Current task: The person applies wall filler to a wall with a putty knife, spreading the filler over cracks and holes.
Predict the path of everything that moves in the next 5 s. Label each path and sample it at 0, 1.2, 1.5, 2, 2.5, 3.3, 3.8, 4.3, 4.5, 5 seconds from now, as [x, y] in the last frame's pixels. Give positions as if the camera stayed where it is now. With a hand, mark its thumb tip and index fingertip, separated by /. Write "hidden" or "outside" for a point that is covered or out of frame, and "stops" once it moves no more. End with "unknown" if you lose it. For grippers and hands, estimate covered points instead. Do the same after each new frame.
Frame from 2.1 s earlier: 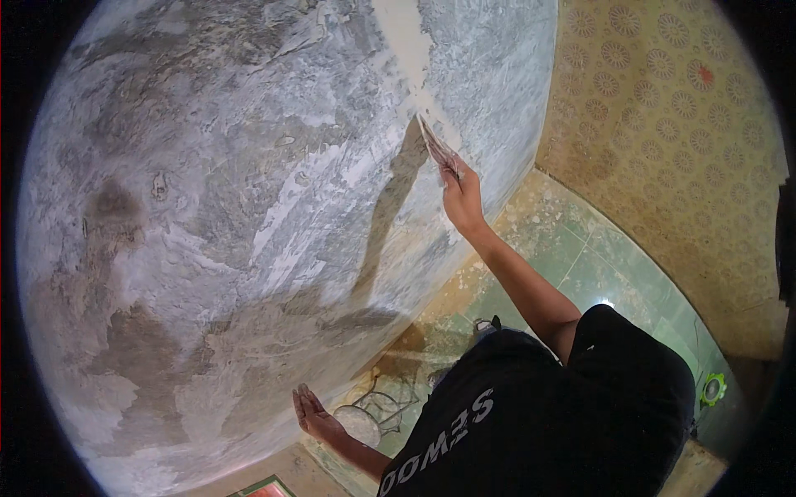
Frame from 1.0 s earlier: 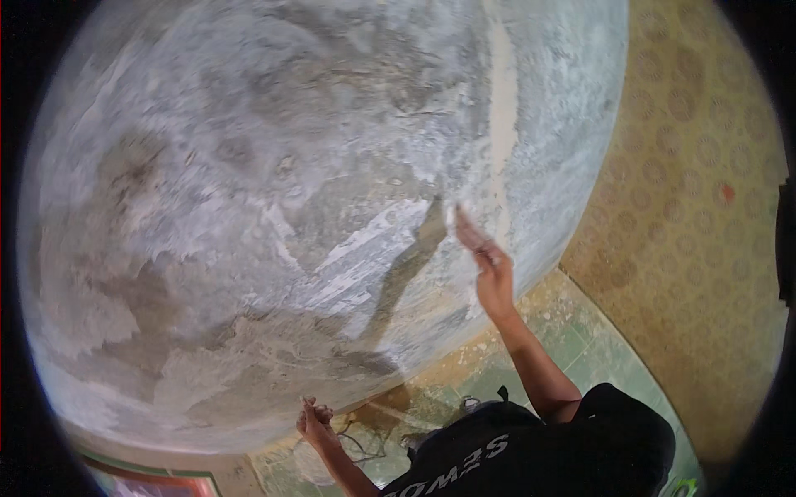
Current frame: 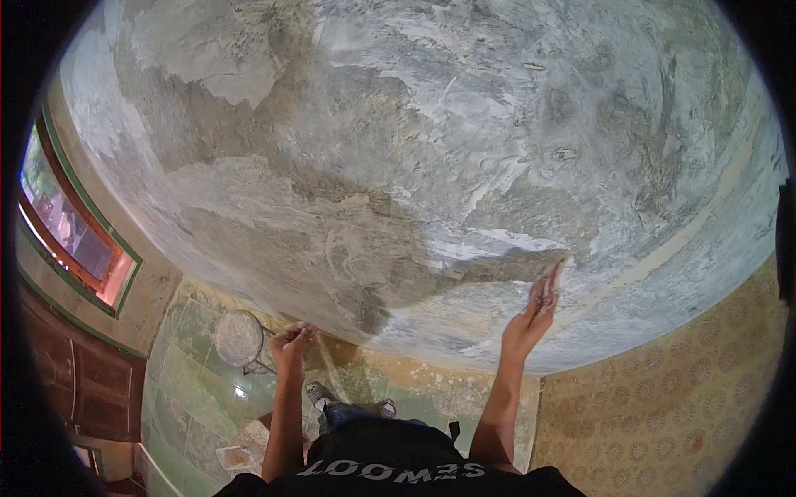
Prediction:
flat putty knife blade: [553, 280] [461, 267] [377, 254] [404, 235] [298, 230] [331, 243] [392, 309] outside outside outside
left hand: [309, 328]/[308, 325] [206, 297]/[211, 298] [191, 298]/[192, 305] [187, 295]/[191, 301] [195, 290]/[196, 295] [193, 283]/[200, 290] [224, 294]/[229, 290] [425, 410]/[423, 408] [494, 460]/[490, 459] outside/[517, 495]
right hand: [541, 294]/[556, 274] [454, 280]/[474, 257] [368, 261]/[393, 238] [388, 248]/[420, 227] [289, 247]/[312, 224] [320, 255]/[337, 238] [379, 327]/[390, 312] outside outside outside

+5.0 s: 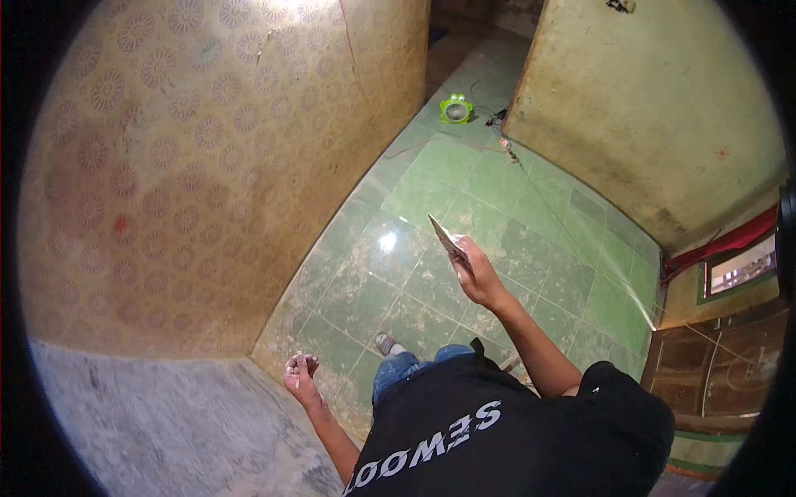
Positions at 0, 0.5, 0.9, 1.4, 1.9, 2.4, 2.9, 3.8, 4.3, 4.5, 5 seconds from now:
flat putty knife blade: [446, 237] [448, 205] [459, 147] [445, 104] [406, 82] [332, 85] [316, 122] [289, 177] [264, 196] [251, 197] [234, 191]
left hand: [299, 354]/[302, 356] [276, 285]/[282, 286] [310, 240]/[312, 243] [325, 212]/[326, 214] [299, 174]/[301, 175] [298, 193]/[293, 195] [388, 208]/[382, 210] [421, 284]/[425, 292] [420, 285]/[425, 294] [410, 285]/[409, 285] [363, 272]/[361, 271]
right hand: [454, 259]/[452, 247] [452, 222]/[451, 213] [465, 160]/[462, 153] [451, 113]/[446, 108] [413, 89]/[406, 83] [345, 89]/[330, 87] [332, 119]/[318, 125] [307, 172]/[291, 185] [279, 191]/[264, 205] [265, 191]/[252, 204] [247, 185]/[235, 196]

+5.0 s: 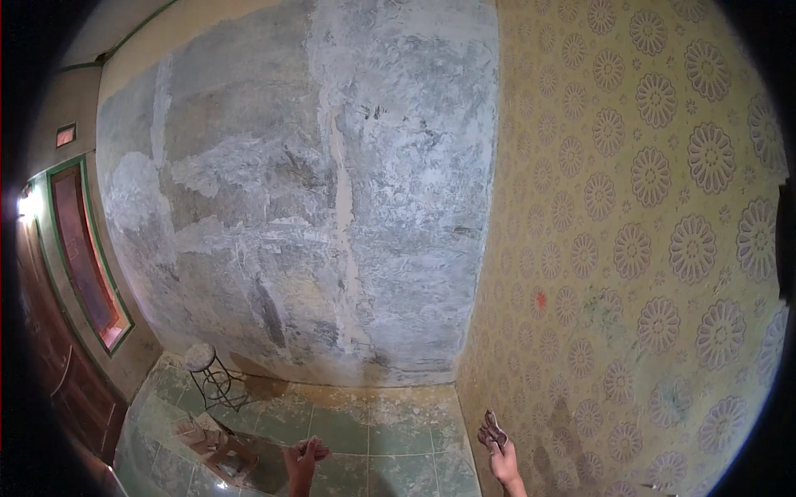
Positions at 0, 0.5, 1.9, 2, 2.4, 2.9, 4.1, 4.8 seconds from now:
flat putty knife blade: [494, 427] [497, 425] [457, 430] [435, 429] [359, 424] [293, 410] [250, 370] [257, 346]
left hand: [313, 440]/[320, 445] [326, 454]/[330, 449] [297, 494]/[294, 495] outside outside [191, 469]/[196, 471] [163, 446]/[162, 444] [163, 394]/[165, 396]
right hand: [490, 442]/[488, 426] [494, 439]/[490, 427] [457, 443]/[453, 438] [439, 440]/[434, 431] [360, 435]/[356, 425] [295, 423]/[290, 411] [252, 380]/[247, 370] [257, 354]/[255, 344]

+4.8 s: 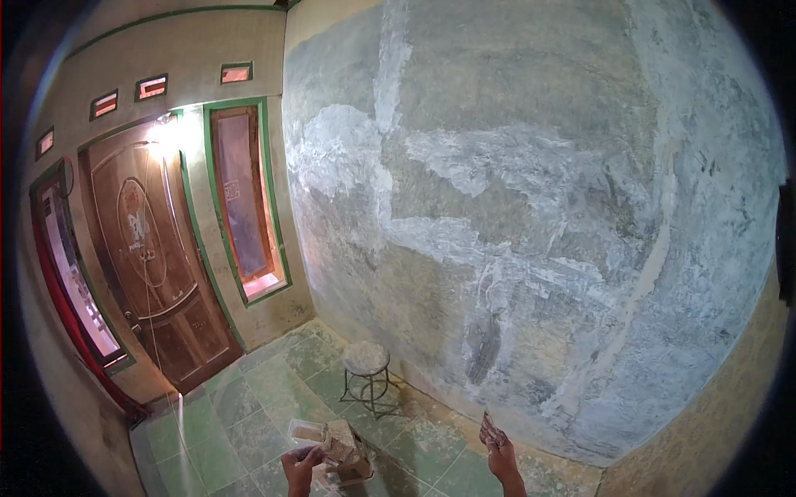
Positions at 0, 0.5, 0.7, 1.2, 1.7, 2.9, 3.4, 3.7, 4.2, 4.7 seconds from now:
flat putty knife blade: [490, 429] [454, 420] [437, 425] [424, 434] [427, 439] [417, 450] [431, 473] outside outside hidden
left hand: [318, 450]/[319, 449] [290, 432]/[288, 430] [280, 417]/[281, 416] [271, 406]/[273, 408] [277, 407]/[279, 406] [274, 415]/[274, 413] [300, 422]/[300, 418] [324, 428]/[320, 420] [338, 452]/[341, 444] outside
right hand: [487, 440]/[488, 423] [450, 432]/[450, 416] [433, 438]/[436, 421] [414, 445]/[417, 430] [418, 455]/[423, 436] [406, 463]/[415, 450] [418, 485]/[429, 474] outside outside unknown

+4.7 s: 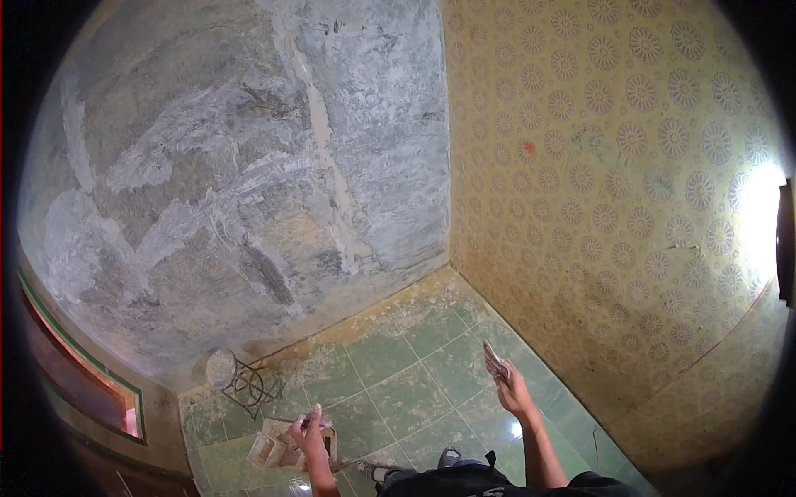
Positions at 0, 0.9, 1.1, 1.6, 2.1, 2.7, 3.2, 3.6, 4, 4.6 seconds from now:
left hand: [313, 410]/[315, 410] [352, 422]/[343, 419] [349, 422]/[342, 418] [358, 430]/[357, 429] [344, 430]/[349, 429] [339, 432]/[333, 429] [340, 430]/[334, 431] [336, 434]/[332, 435] [328, 432]/[329, 431] [324, 422]/[324, 419]

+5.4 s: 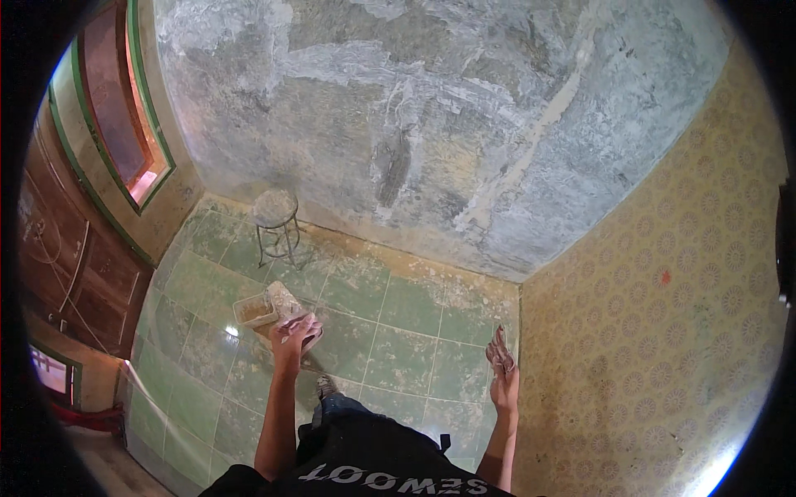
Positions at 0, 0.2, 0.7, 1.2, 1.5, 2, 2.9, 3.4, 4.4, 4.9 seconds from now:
flat putty knife blade: [501, 349] [479, 329] [424, 286] [423, 258] [423, 222] [441, 154] [466, 115] [467, 117] [449, 106] [405, 124]
left hand: [307, 318]/[311, 316] [281, 308]/[285, 308] [232, 282]/[236, 286] [240, 250]/[242, 254] [246, 227]/[248, 231] [276, 176]/[281, 181] [334, 122]/[337, 130] [345, 127]/[346, 133] stops
right hand: [495, 362]/[497, 342] [474, 340]/[475, 321] [421, 299]/[418, 283] [420, 271]/[418, 256] [420, 233]/[420, 222] [435, 159]/[438, 149] [459, 118]/[470, 115] [457, 121]/[469, 119] [438, 108]/[447, 107] [398, 130]/[405, 123]

